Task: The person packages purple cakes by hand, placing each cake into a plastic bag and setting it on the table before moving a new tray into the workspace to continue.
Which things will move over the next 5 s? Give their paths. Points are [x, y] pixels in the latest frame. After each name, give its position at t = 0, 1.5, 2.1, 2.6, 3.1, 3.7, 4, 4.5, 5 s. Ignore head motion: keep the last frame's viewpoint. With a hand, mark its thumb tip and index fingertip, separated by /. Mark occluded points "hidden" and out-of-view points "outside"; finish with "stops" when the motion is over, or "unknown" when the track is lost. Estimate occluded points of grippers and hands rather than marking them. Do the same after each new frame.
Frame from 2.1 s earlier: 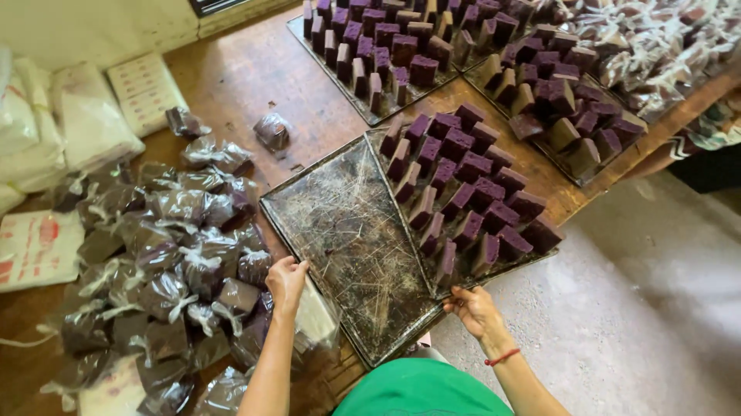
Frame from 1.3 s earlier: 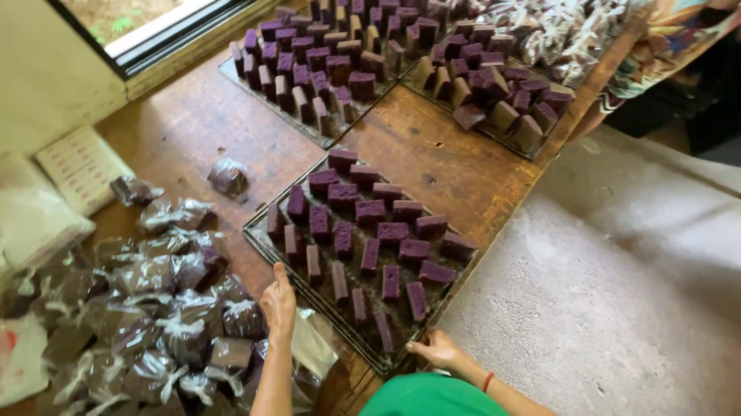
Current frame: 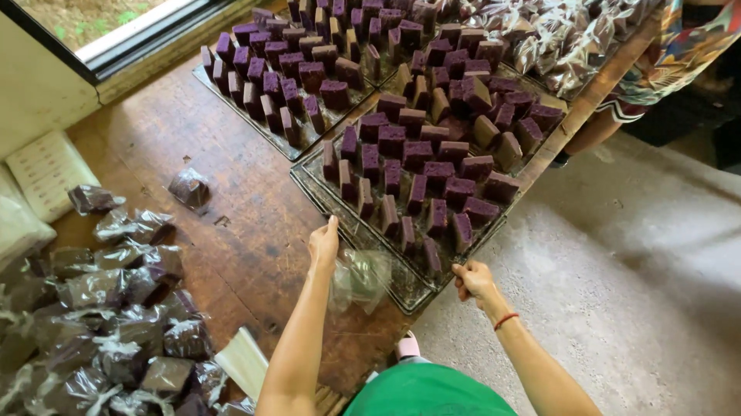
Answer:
metal tray of purple cakes: [415, 194] [399, 188] stops
clear plastic bag: hidden [373, 283] [402, 290] [372, 278] [373, 251] [353, 246] [359, 246] [347, 256] [338, 244]
purple cake slice: [389, 215] [387, 215] [387, 215] [387, 215] [387, 215] [364, 212] [363, 241] [345, 252] [339, 246]
left hand: [334, 216]/[335, 223] [338, 262]/[341, 258] [360, 260]/[383, 257] [361, 264]/[356, 259] [358, 272]/[365, 258] [345, 260]/[335, 240] [364, 258]/[354, 219] [337, 271]/[334, 238] [330, 256]/[330, 257]
right hand: [454, 265]/[457, 276] [387, 232]/[385, 242] [379, 269]/[382, 258] [376, 253]/[380, 252] [380, 239]/[385, 231] [377, 218]/[379, 192] [365, 251]/[358, 227] [362, 260]/[356, 237] [373, 236]/[371, 240]

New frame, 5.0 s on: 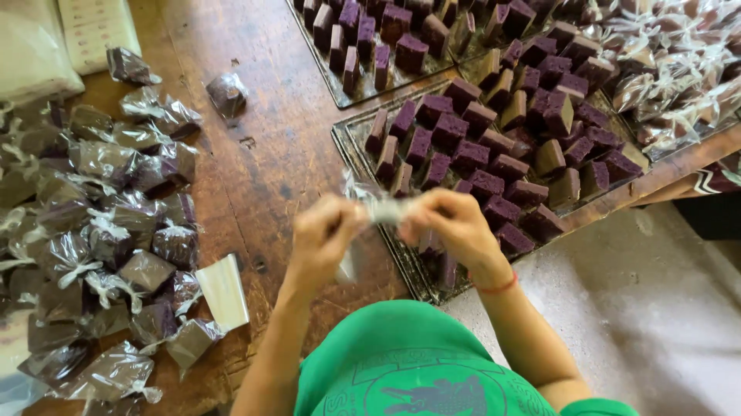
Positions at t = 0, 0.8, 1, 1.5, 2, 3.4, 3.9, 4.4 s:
clear plastic bag: [376, 208] [384, 242] [372, 240] [367, 239] [255, 198] [250, 177] stops
purple cake slice: [376, 210] [386, 248] [371, 248] [367, 242] [253, 201] [246, 178] stops
clear plastic bag: hidden hidden hidden hidden [346, 243] [383, 256] [393, 253] [398, 230]
left hand: [362, 217]/[361, 218] [373, 228]/[370, 226] [368, 224]/[368, 222] [363, 223]/[363, 225] [335, 229]/[309, 170] [381, 234]/[383, 231] [361, 226]/[370, 231] [378, 246]/[386, 221]
right hand: [412, 215]/[407, 218] [373, 213]/[368, 212] [377, 215]/[373, 217] [372, 227]/[370, 217] [369, 229]/[369, 202] [393, 215]/[401, 205] [405, 219]/[407, 219] [394, 226]/[406, 207]

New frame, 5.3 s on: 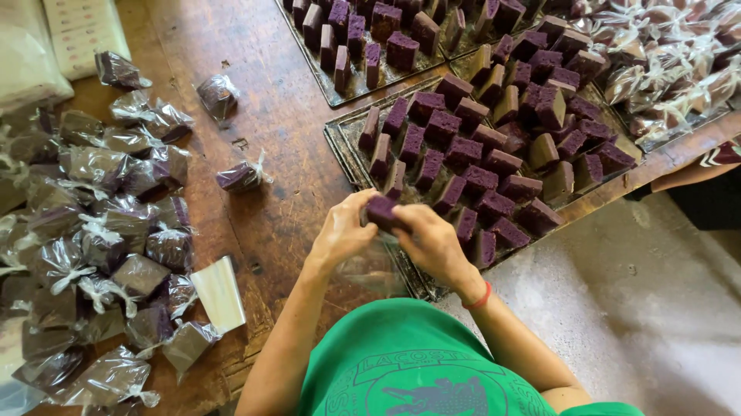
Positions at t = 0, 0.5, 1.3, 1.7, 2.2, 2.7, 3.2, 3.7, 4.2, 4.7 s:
clear plastic bag: [368, 225] [377, 216] [387, 234] [357, 231] [363, 247] [354, 229] [335, 230] [254, 198] stops
purple cake slice: [384, 213] [378, 217] [389, 230] [357, 232] [365, 243] [353, 231] [339, 235] [252, 200] stops
clear plastic bag: hidden hidden hidden hidden hidden hidden hidden [358, 247] [374, 240] [375, 242]
left hand: [372, 222]/[375, 189] [369, 235]/[380, 203] [356, 223]/[357, 230] [353, 198]/[349, 210] [361, 235]/[363, 244] [350, 221]/[347, 220] [313, 212]/[314, 214] [341, 221]/[327, 180] [354, 221]/[344, 194] [355, 222]/[355, 226]
right hand: [399, 228]/[400, 205] [378, 224]/[386, 210] [413, 211]/[407, 215] [374, 234]/[375, 231] [370, 230]/[366, 227] [362, 229]/[358, 223] [357, 237]/[352, 231] [358, 229]/[353, 225] [383, 217]/[379, 224] [399, 210]/[406, 196]

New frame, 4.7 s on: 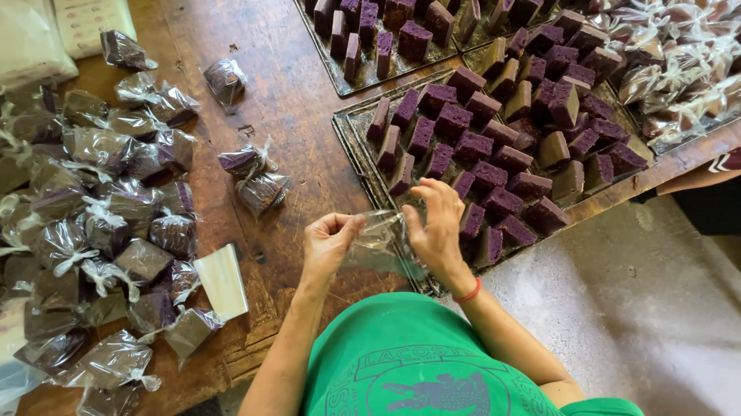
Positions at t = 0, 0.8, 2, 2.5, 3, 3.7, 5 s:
clear plastic bag: [380, 239] [377, 224] [303, 250] [389, 215] [369, 224] [394, 219] [371, 201]
purple cake slice: [444, 259] [444, 259] hidden hidden hidden [396, 220] [370, 204]
left hand: [361, 219]/[359, 222] [371, 222]/[363, 204] [281, 258]/[287, 236] [392, 229]/[396, 209] [345, 227]/[349, 211] [390, 234]/[399, 196] [356, 206]/[348, 207]
right hand: [406, 208]/[414, 195] [386, 225]/[383, 224] [366, 199]/[366, 198] [391, 218]/[395, 209] [437, 258]/[449, 237] [398, 227]/[395, 209] [395, 220]/[395, 217]

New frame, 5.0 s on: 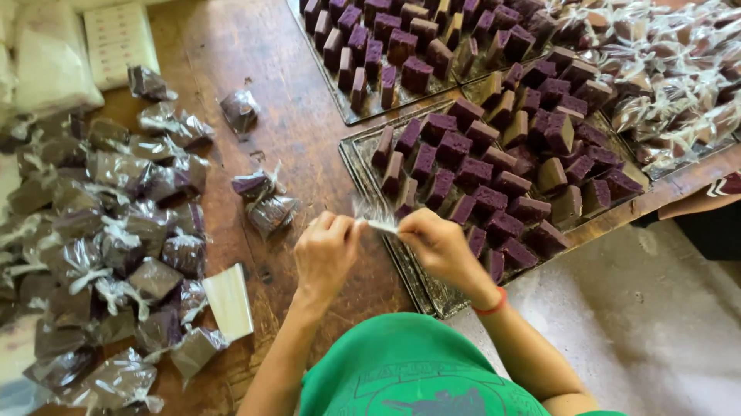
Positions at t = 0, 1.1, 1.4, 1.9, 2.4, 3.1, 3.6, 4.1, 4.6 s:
clear plastic bag: [376, 220] [375, 246] [358, 252] [229, 211] [225, 197] stops
purple cake slice: [376, 222] [375, 250] [359, 258] [234, 209] [225, 198] stops
stack of folded plastic bags: [228, 303] [228, 303] [228, 303] [228, 303] [259, 271] [376, 251] [374, 260] [372, 256] [381, 252]
left hand: [363, 224]/[356, 225] [365, 228]/[372, 227] [339, 229]/[342, 229] [207, 248]/[186, 245] [251, 276]/[242, 263] [373, 257]/[347, 225] [361, 255]/[356, 248] [361, 249]/[355, 246] [378, 238]/[360, 212]
right hand: [401, 238]/[401, 235] [380, 236]/[378, 224] [372, 243]/[373, 239] [343, 273]/[337, 259] [367, 267]/[362, 261] [396, 253]/[400, 233] [398, 251]/[399, 236] [395, 249]/[394, 239] [397, 221]/[393, 228]

